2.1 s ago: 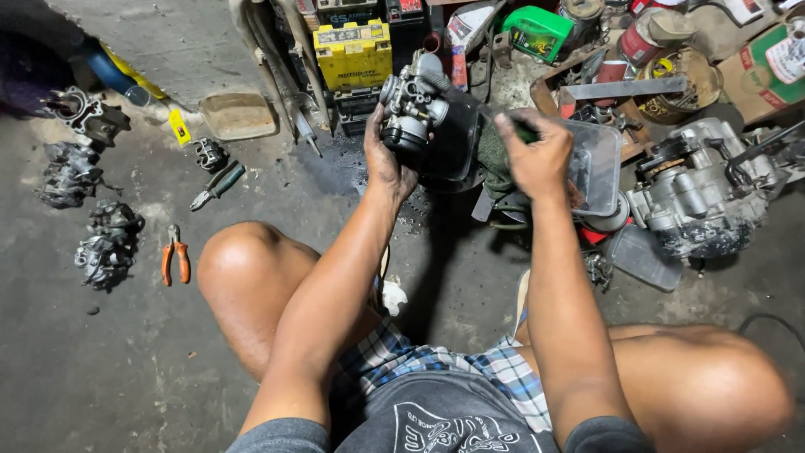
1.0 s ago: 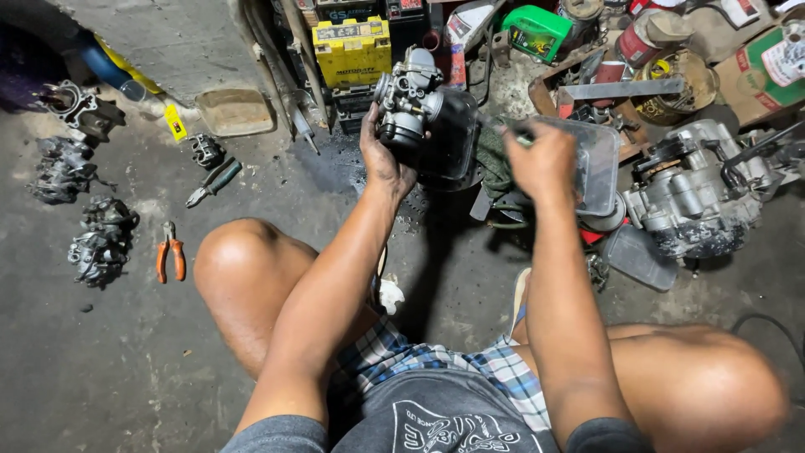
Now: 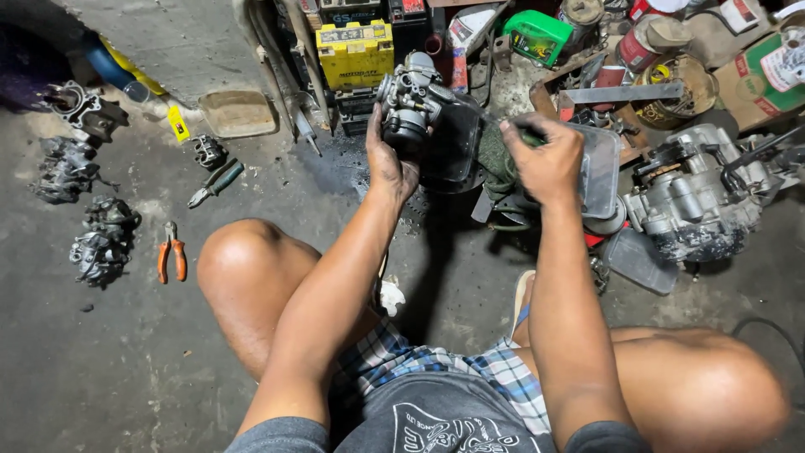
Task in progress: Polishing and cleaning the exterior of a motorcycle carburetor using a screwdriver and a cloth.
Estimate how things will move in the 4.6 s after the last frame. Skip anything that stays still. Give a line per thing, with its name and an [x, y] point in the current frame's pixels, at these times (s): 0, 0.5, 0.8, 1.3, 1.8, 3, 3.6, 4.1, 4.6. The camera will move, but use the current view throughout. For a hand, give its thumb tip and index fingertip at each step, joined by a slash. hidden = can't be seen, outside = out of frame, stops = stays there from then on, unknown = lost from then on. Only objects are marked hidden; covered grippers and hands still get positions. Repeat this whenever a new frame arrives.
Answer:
silver carburetor with black cap: [410, 103] [412, 106] [412, 106] [417, 110] [415, 110] [422, 108] [414, 104] [436, 114] [447, 123]
green-handled wire brush: [491, 117] [464, 119] [476, 115] [472, 120] [481, 115] [481, 111] [497, 108] [470, 95] [477, 90]
left hand: [377, 101]/[396, 97] [385, 102]/[397, 100] [384, 100]/[392, 99] [394, 102]/[397, 99] [391, 109]/[395, 110] [390, 97]/[413, 97] [379, 101]/[405, 98] [399, 98]/[429, 99] [418, 94]/[436, 99]
right hand: [505, 127]/[508, 128] [480, 128]/[481, 133] [493, 123]/[495, 126] [485, 125]/[487, 131] [499, 126]/[505, 131] [497, 124]/[501, 121] [511, 121]/[518, 125] [469, 127]/[486, 99] [470, 119]/[480, 103]

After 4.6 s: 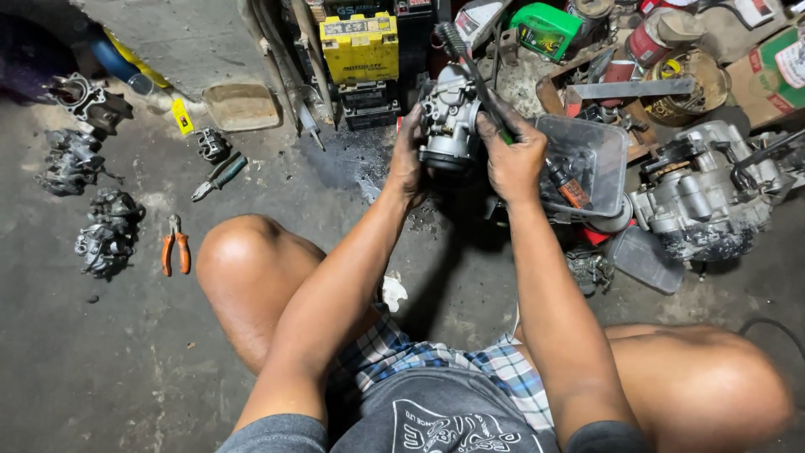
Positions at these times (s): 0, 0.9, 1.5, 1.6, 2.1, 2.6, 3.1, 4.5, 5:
silver carburetor with black cap: [450, 120] [400, 99] [402, 99] [400, 99] [404, 101] [403, 100] [409, 102] [416, 116] [422, 113]
green-handled wire brush: [481, 87] [492, 106] [469, 124] [476, 115] [461, 111] [471, 101] [476, 95] [486, 97] [479, 108]
left hand: [421, 91]/[439, 95] [374, 87]/[393, 87] [382, 100]/[379, 111] [382, 104]/[378, 114] [384, 103]/[381, 115] [381, 102]/[384, 117] [392, 103]/[387, 111] [418, 100]/[403, 100] [427, 120]/[394, 102]
right hand: [474, 116]/[484, 100] [505, 119]/[507, 110] [491, 135]/[491, 126] [496, 125]/[496, 119] [482, 129]/[481, 122] [489, 118]/[485, 113] [497, 113]/[490, 107] [505, 114]/[504, 105] [497, 118]/[495, 113]

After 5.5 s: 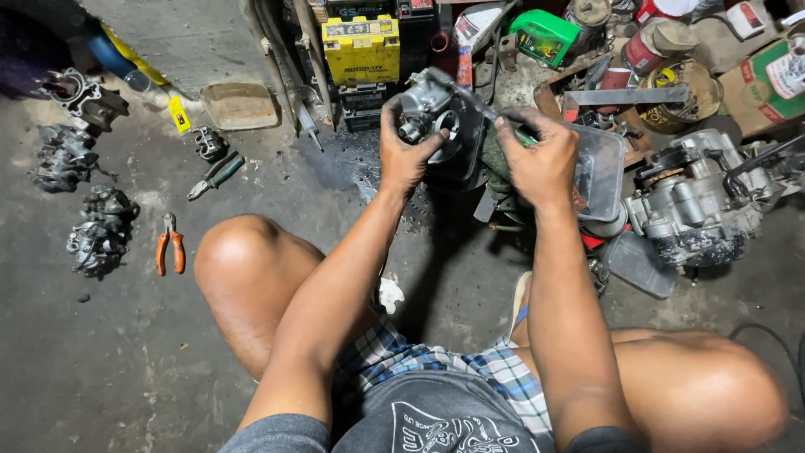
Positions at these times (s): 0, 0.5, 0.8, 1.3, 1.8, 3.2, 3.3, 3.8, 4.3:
green-handled wire brush: [483, 109] [481, 111] [491, 124] [501, 103] [492, 108] [499, 111] [502, 106] [490, 132] [500, 135]
left hand: [441, 133]/[403, 100] [440, 136]/[403, 100] [424, 122]/[407, 97] [413, 107]/[421, 110] [420, 106]/[421, 106] [410, 105]/[420, 111] [408, 108]/[418, 112] [406, 103]/[418, 112] [403, 103]/[422, 114]
right hand: [501, 119]/[500, 114] [498, 122]/[498, 115] [499, 143]/[502, 138] [517, 117]/[518, 111] [511, 118]/[514, 113] [517, 121]/[518, 116] [520, 119]/[521, 113] [498, 153]/[505, 145] [523, 143]/[525, 131]

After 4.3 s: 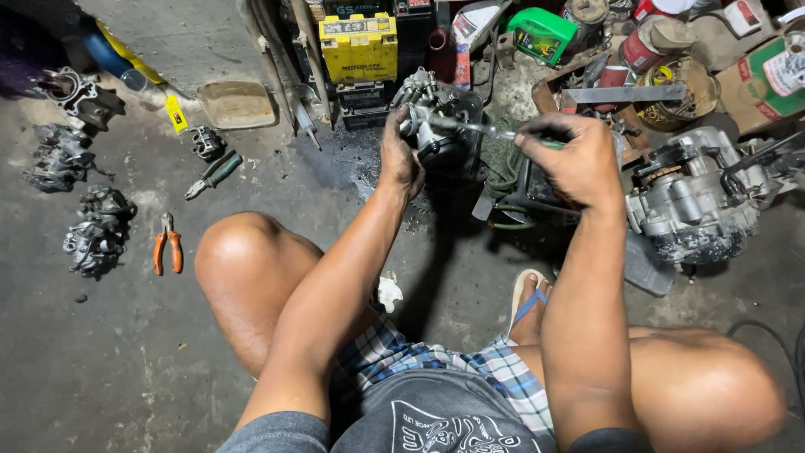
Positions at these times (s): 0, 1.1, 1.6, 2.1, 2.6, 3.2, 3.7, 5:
green-handled wire brush: [498, 133] [494, 114] [524, 110] [485, 141] [503, 133] [511, 123] [530, 122] [491, 145]
left hand: [400, 102]/[420, 113] [416, 104]/[388, 106] [418, 105]/[388, 114] [415, 103]/[397, 115] [413, 100]/[402, 112] [413, 102]/[407, 108] [422, 98]/[405, 98] [432, 103]/[419, 106]
right hand: [521, 142]/[523, 130] [518, 124]/[519, 114] [543, 118]/[547, 109] [496, 152]/[499, 149] [520, 140]/[523, 130] [529, 133]/[534, 122] [554, 131]/[557, 122] [502, 156]/[507, 151]

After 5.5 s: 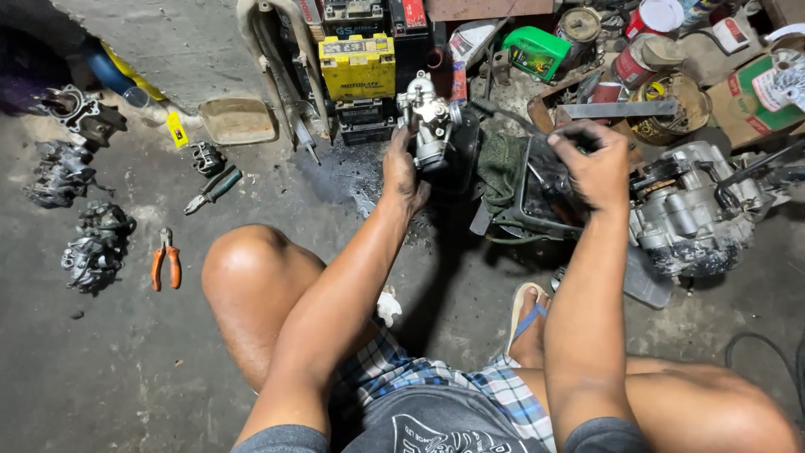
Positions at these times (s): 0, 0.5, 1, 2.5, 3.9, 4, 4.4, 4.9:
silver carburetor with black cap: [426, 122] [426, 122] [425, 120] [434, 122] [431, 117] [428, 117] [426, 104] [426, 111]
green-handled wire brush: [535, 128] [518, 133] [516, 136] [517, 127] [498, 137] [505, 138] [488, 153] [532, 135]
left hand: [419, 116]/[423, 118] [408, 131]/[411, 128] [399, 129]/[400, 121] [410, 128]/[407, 117] [415, 123]/[423, 122] [413, 124]/[423, 122] [423, 121]/[425, 110] [419, 122]/[425, 117]
right hand: [552, 137]/[553, 132] [533, 138]/[536, 136] [534, 143]/[535, 139] [528, 133]/[531, 135] [514, 147]/[517, 143] [524, 147]/[527, 143] [501, 166]/[505, 160] [549, 146]/[551, 144]

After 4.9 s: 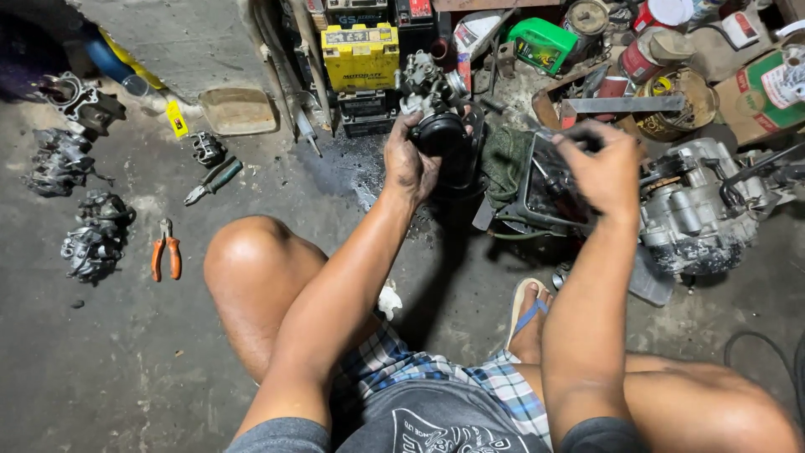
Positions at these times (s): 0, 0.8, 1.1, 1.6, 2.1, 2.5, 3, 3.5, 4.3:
green-handled wire brush: [538, 128] [498, 134] [510, 135] [511, 139] [528, 147] [500, 146] [476, 163] [487, 166] [496, 134]
left hand: [424, 113]/[430, 108] [420, 113]/[426, 114] [435, 114]/[413, 100] [408, 132]/[394, 98] [430, 114]/[392, 101] [427, 109]/[394, 105] [418, 105]/[428, 103] [415, 111]/[434, 105] [405, 105]/[427, 108]
right hand: [555, 139]/[557, 138] [513, 148]/[518, 140] [534, 150]/[538, 142] [534, 154]/[537, 145] [548, 156]/[551, 149] [512, 157]/[513, 155] [483, 178]/[486, 162] [490, 177]/[490, 162] [514, 153]/[515, 141]

